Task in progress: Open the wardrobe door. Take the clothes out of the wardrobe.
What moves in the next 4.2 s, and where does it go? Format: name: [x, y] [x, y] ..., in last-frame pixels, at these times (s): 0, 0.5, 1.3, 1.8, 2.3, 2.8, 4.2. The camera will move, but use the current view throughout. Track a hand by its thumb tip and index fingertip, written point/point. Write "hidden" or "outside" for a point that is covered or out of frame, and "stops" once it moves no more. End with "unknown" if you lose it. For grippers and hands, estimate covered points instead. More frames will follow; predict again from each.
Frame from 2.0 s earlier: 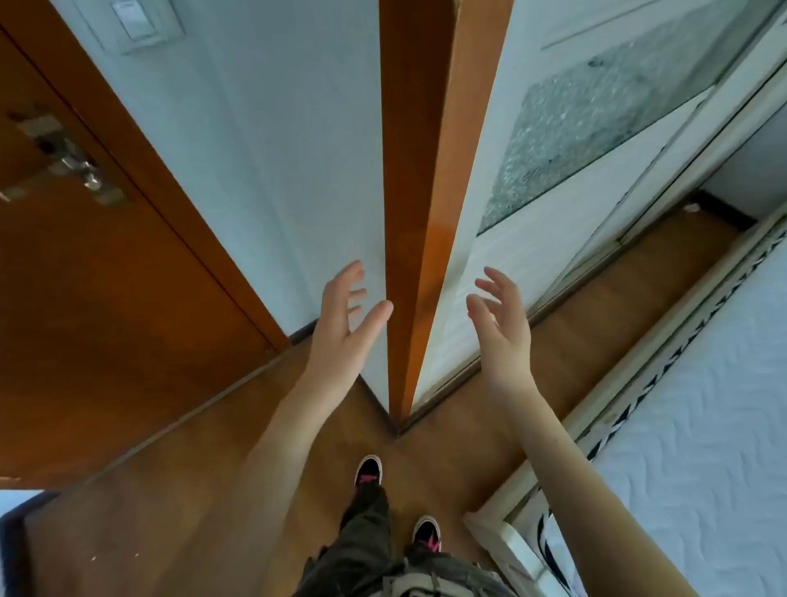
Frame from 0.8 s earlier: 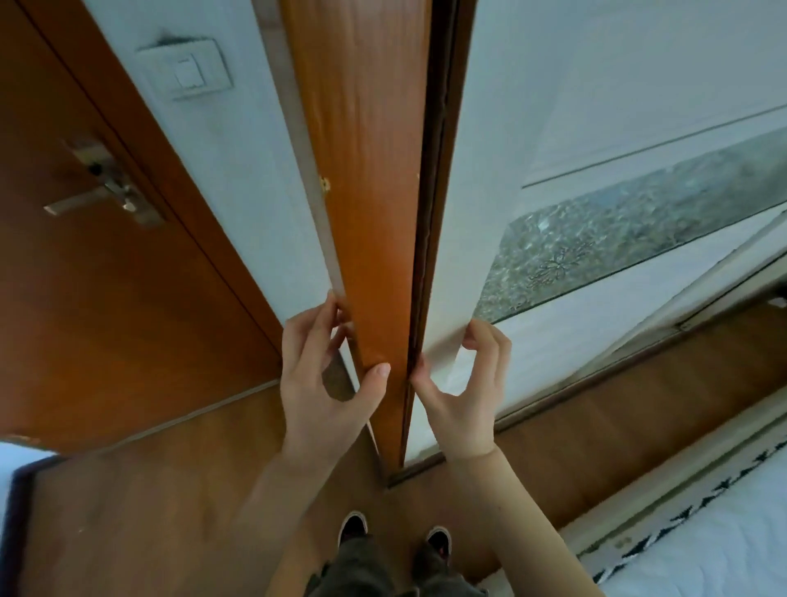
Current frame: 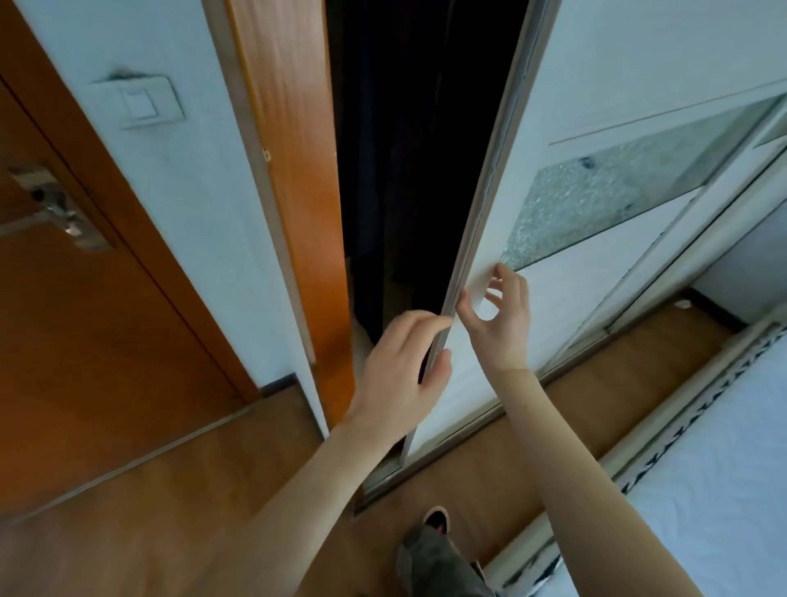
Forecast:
white sliding wardrobe door: [615, 197] [660, 165] [748, 127] [771, 121] outside outside outside
mauve T-shirt on blue hanger: hidden hidden [587, 94] [587, 94] [587, 94] [587, 94] [503, 184]
navy trousers on purple hanger: hidden hidden [688, 51] [688, 51] [688, 51] [688, 51] [631, 135]
left hand: [446, 345]/[447, 316] [524, 279]/[509, 282] [620, 241]/[611, 238] [651, 226]/[638, 217] [654, 217]/[642, 202] outside outside
right hand: [463, 292]/[494, 265] [517, 267]/[542, 241] [627, 216]/[650, 195] [659, 200]/[679, 183] [682, 180]/[713, 155] outside outside

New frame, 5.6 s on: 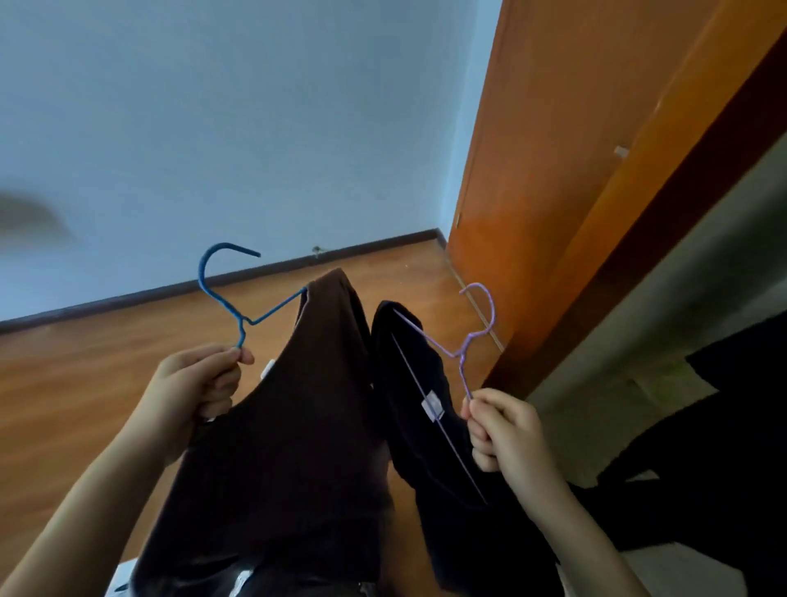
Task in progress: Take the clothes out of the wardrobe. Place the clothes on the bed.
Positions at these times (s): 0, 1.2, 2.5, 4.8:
mauve T-shirt on blue hanger: [283, 468] [182, 308] outside hidden
navy trousers on purple hanger: [455, 492] [263, 184] outside hidden
left hand: [237, 356]/[252, 366] [126, 243]/[141, 239] outside unknown
right hand: [470, 405]/[467, 422] [233, 157]/[239, 160] outside unknown

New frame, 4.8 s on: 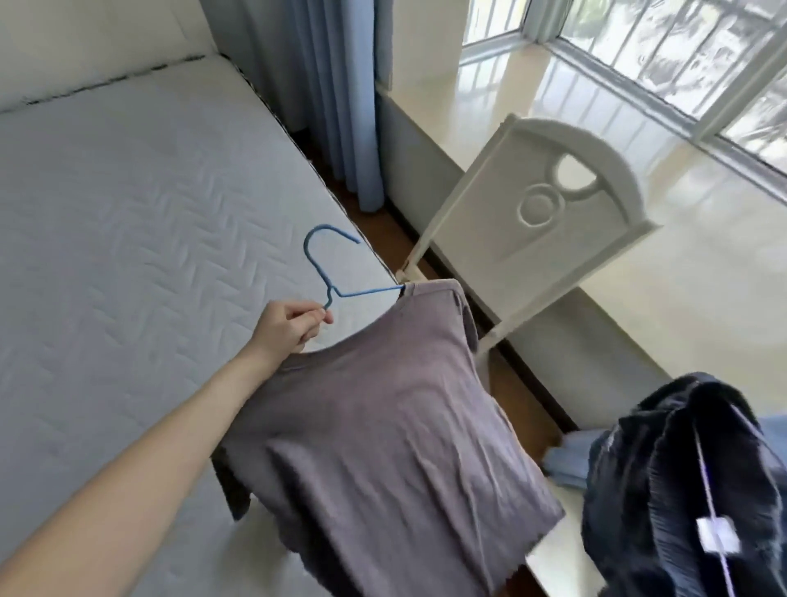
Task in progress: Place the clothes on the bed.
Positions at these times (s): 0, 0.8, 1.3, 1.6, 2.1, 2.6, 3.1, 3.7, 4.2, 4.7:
navy trousers on purple hanger: hidden hidden hidden hidden hidden hidden outside outside [146, 516] [172, 514]

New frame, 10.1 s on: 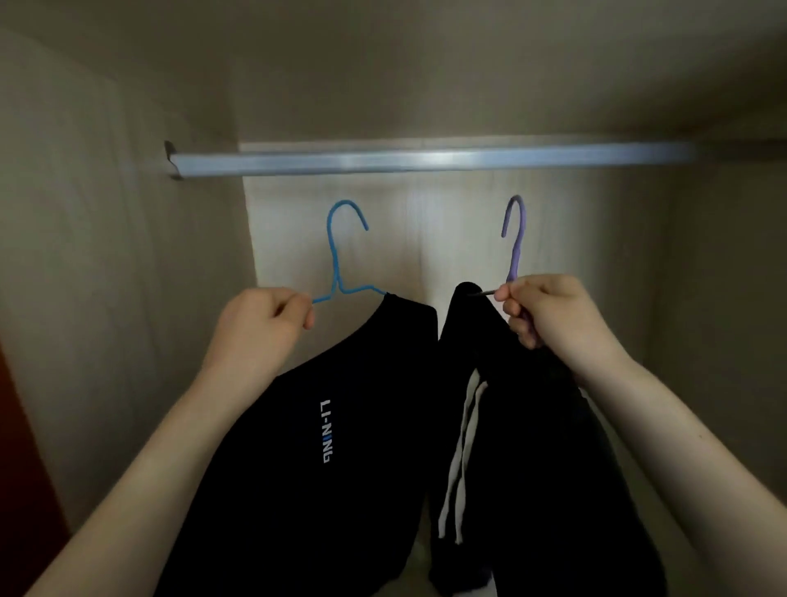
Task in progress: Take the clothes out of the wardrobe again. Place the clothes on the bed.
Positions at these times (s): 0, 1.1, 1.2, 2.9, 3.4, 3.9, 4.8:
black Li-Ning T-shirt on blue hanger: [314, 468] outside outside hidden hidden hidden hidden

